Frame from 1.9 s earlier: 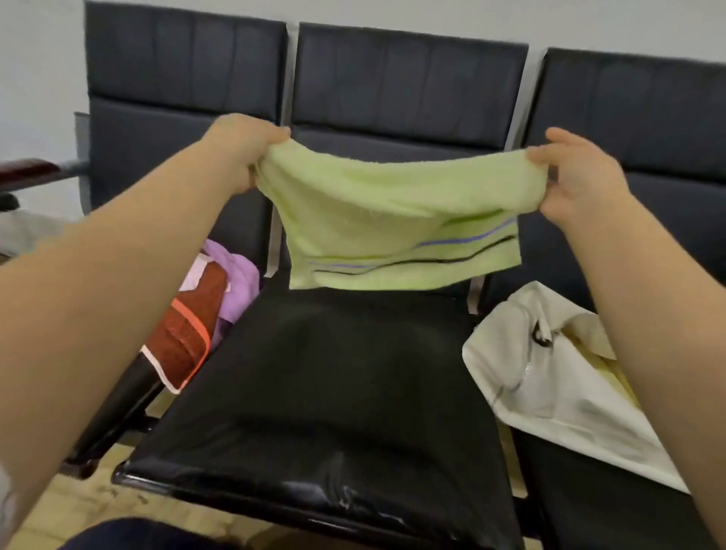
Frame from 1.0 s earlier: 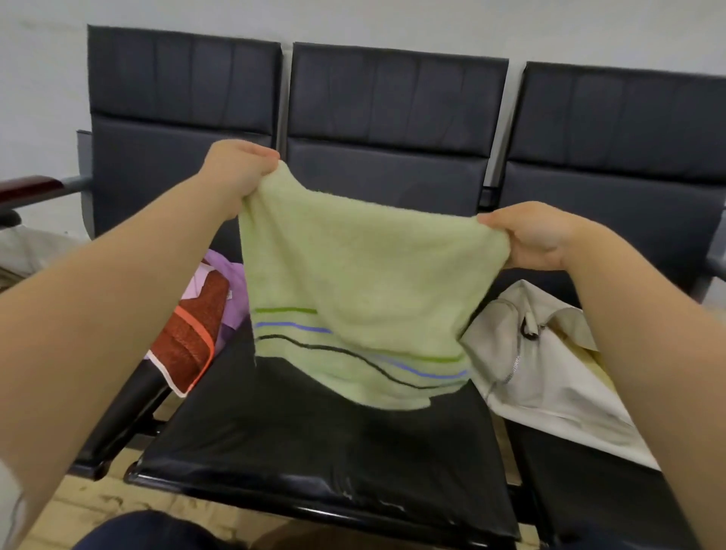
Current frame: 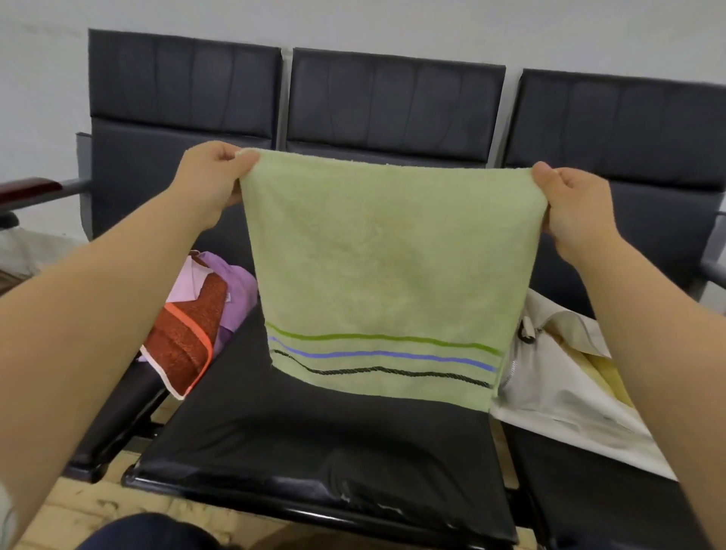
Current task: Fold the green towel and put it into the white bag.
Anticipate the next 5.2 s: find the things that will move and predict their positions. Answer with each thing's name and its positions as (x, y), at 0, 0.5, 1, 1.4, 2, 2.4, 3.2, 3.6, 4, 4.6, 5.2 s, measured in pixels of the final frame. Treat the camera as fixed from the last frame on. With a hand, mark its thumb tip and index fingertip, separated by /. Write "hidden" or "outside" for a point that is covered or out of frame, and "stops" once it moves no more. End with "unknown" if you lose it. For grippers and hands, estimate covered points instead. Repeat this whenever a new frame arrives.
light green striped towel: (388, 278) (371, 295) (374, 271) (393, 285) (403, 285) (383, 270) (367, 397) (364, 400) (365, 399) (359, 412) (359, 408)
left hand: (253, 155)/(252, 160) (343, 188)/(350, 184) (338, 181)/(342, 152) (326, 178)/(323, 185) (340, 165)/(327, 175) (350, 170)/(346, 173) (306, 458)/(319, 452) (321, 407)/(311, 410) (330, 468)/(333, 436) (325, 409)/(311, 403) (318, 418)/(315, 416)
right hand: (536, 162)/(528, 199) (411, 169)/(414, 197) (418, 159)/(405, 146) (454, 171)/(452, 180) (482, 174)/(495, 178) (459, 191)/(455, 191) (423, 472)/(413, 465) (409, 427)/(412, 430) (392, 476)/(390, 445) (403, 427)/(402, 427) (400, 424)/(399, 413)

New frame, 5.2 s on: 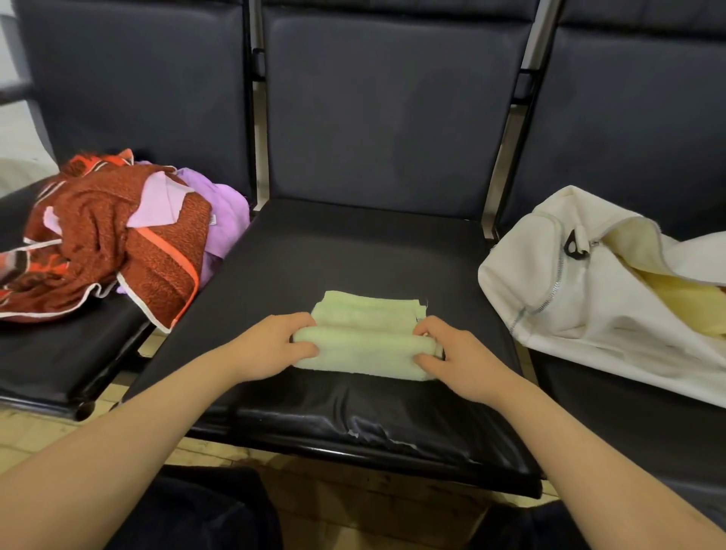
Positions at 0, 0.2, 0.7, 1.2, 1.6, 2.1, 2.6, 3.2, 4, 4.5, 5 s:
light green striped towel: (368, 338) (368, 354) (371, 346) (371, 359) (375, 361) (409, 325) (536, 284) outside outside outside (720, 254)
white zippered bag: (618, 297) (618, 297) (618, 297) (618, 297) (618, 297) (618, 297) (618, 297) (618, 297) outside outside (702, 319)
left hand: (320, 350)/(317, 347) (322, 342)/(313, 351) (331, 366)/(335, 335) (330, 326)/(307, 345) (338, 320)/(326, 333) (382, 266)/(389, 270) (494, 215)/(495, 224) (699, 304)/(688, 301) outside outside (709, 200)/outside
right hand: (414, 354)/(413, 342) (416, 346)/(422, 360) (406, 381)/(405, 349) (416, 341)/(413, 340) (413, 354)/(411, 361) (424, 298)/(397, 312) (556, 240)/(530, 253) outside outside outside (712, 266)/(715, 244)

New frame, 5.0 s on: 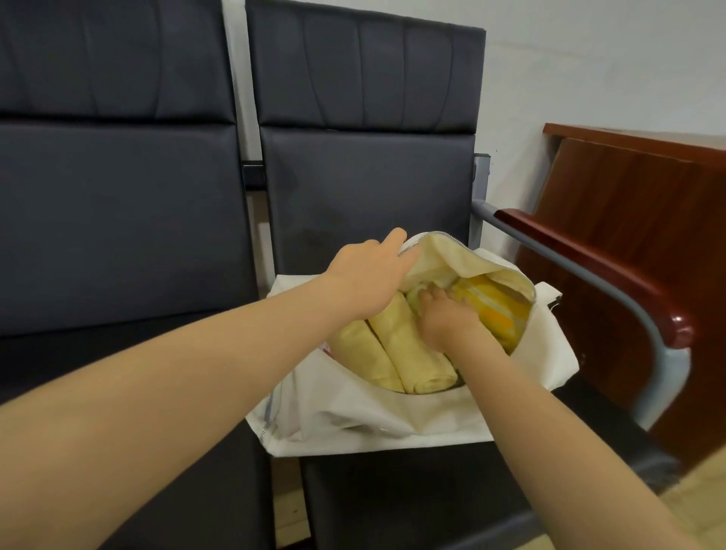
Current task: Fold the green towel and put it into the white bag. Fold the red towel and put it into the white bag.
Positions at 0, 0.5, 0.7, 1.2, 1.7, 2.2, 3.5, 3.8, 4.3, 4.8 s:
light green striped towel: (422, 301) (452, 333) stops
white zippered bag: (414, 369) (138, 506) stops
left hand: (374, 271)/(413, 238) (236, 282)/(251, 252) (43, 334)/(60, 305) outside outside outside outside outside outside outside
right hand: (420, 312)/(423, 290) (246, 301)/(254, 297) (51, 356)/(78, 349) outside outside outside (208, 409)/(210, 407) (157, 244)/(131, 226) (93, 92)/(79, 44) (111, 153)/(99, 124)

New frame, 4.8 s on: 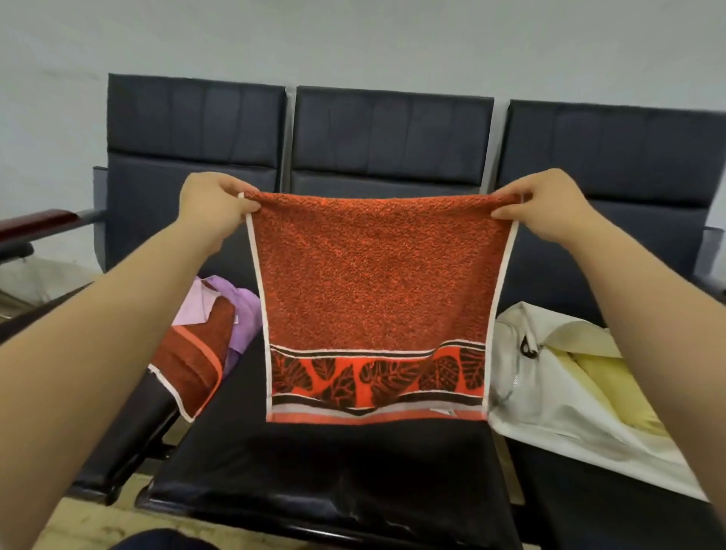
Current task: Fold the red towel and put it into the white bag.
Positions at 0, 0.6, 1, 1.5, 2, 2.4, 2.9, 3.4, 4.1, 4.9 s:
red towel with white trim: (378, 304) (379, 312) (376, 323) (391, 308) (381, 293) (418, 312) (421, 336) (387, 277) (375, 262) (366, 410)
left hand: (257, 207)/(260, 194) (248, 225)/(254, 222) (381, 213)/(396, 208) (348, 246)/(338, 211) (346, 205)/(348, 201) (328, 264)/(351, 261) (369, 264)/(345, 267) (341, 198)/(324, 188) (337, 219)/(334, 212) (320, 508)/(325, 464)
right hand: (495, 215)/(489, 199) (484, 217)/(482, 222) (377, 183)/(386, 222) (411, 192)/(405, 183) (439, 202)/(445, 206) (438, 214)/(441, 215) (450, 206)/(449, 211) (455, 187)/(472, 206) (443, 219)/(446, 221) (420, 485)/(403, 466)

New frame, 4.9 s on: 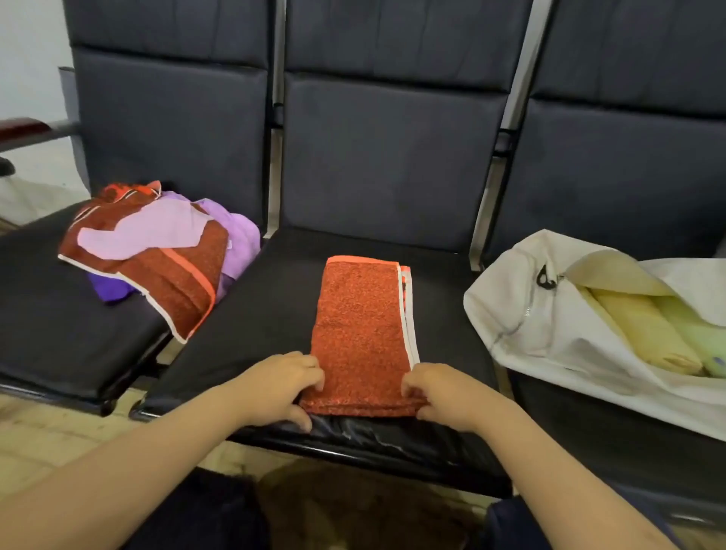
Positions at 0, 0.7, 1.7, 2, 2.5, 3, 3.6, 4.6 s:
red towel with white trim: (363, 337) (361, 335) (364, 344) (361, 343) (362, 356) (360, 366) (364, 365) (419, 320)
left hand: (314, 427)/(320, 387) (316, 369)/(321, 359) (332, 367)/(323, 364) (322, 359)/(320, 347) (327, 353)/(324, 351) (325, 344)/(316, 357) (349, 385)/(336, 341) (396, 264)/(417, 295)
right hand: (416, 410)/(400, 392) (399, 375)/(401, 361) (400, 376)/(400, 372) (405, 373)/(396, 359) (397, 363)/(401, 362) (399, 355)/(398, 362) (381, 391)/(386, 357) (417, 321)/(405, 329)

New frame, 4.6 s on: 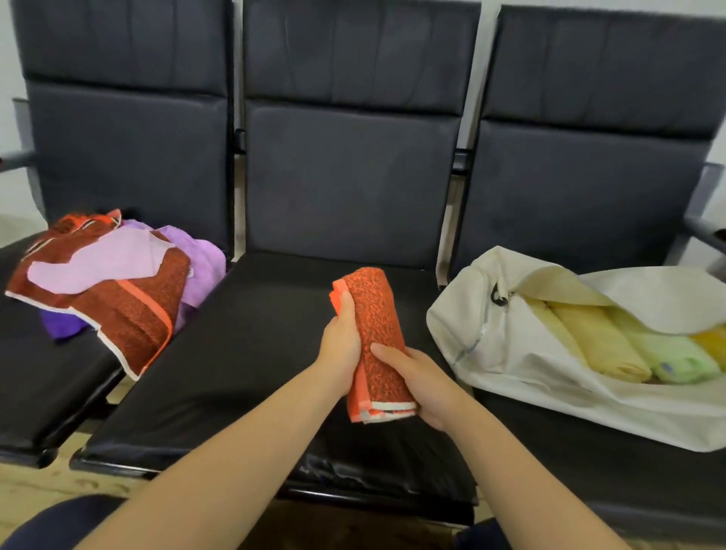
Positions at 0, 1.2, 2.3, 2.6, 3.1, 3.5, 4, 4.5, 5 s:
red towel with white trim: (374, 344) (657, 345) (589, 306) (554, 307) (537, 305) (586, 297) (556, 309) hidden hidden
red towel with white trim: (113, 304) (113, 304) (113, 304) (113, 304) (113, 304) (113, 304) (113, 304) (113, 304) (129, 293)
white zippered bag: (590, 352) (590, 352) (586, 354) (596, 348) (618, 345) (625, 341) (625, 349) (625, 349) hidden
left hand: (349, 288)/(374, 318) (566, 274)/(570, 263) (521, 278)/(536, 239) (529, 261)/(537, 244) (528, 261)/(544, 244) (526, 285)/(558, 261) (378, 260)/(400, 243) (135, 340)/(129, 311) (98, 283)/(99, 290)
right hand: (370, 347)/(361, 354) (646, 317)/(611, 296) (584, 283)/(575, 288) (543, 281)/(538, 275) (509, 287)/(503, 272) (516, 291)/(509, 277) (389, 276)/(387, 279) (133, 326)/(133, 314) (134, 326)/(117, 317)

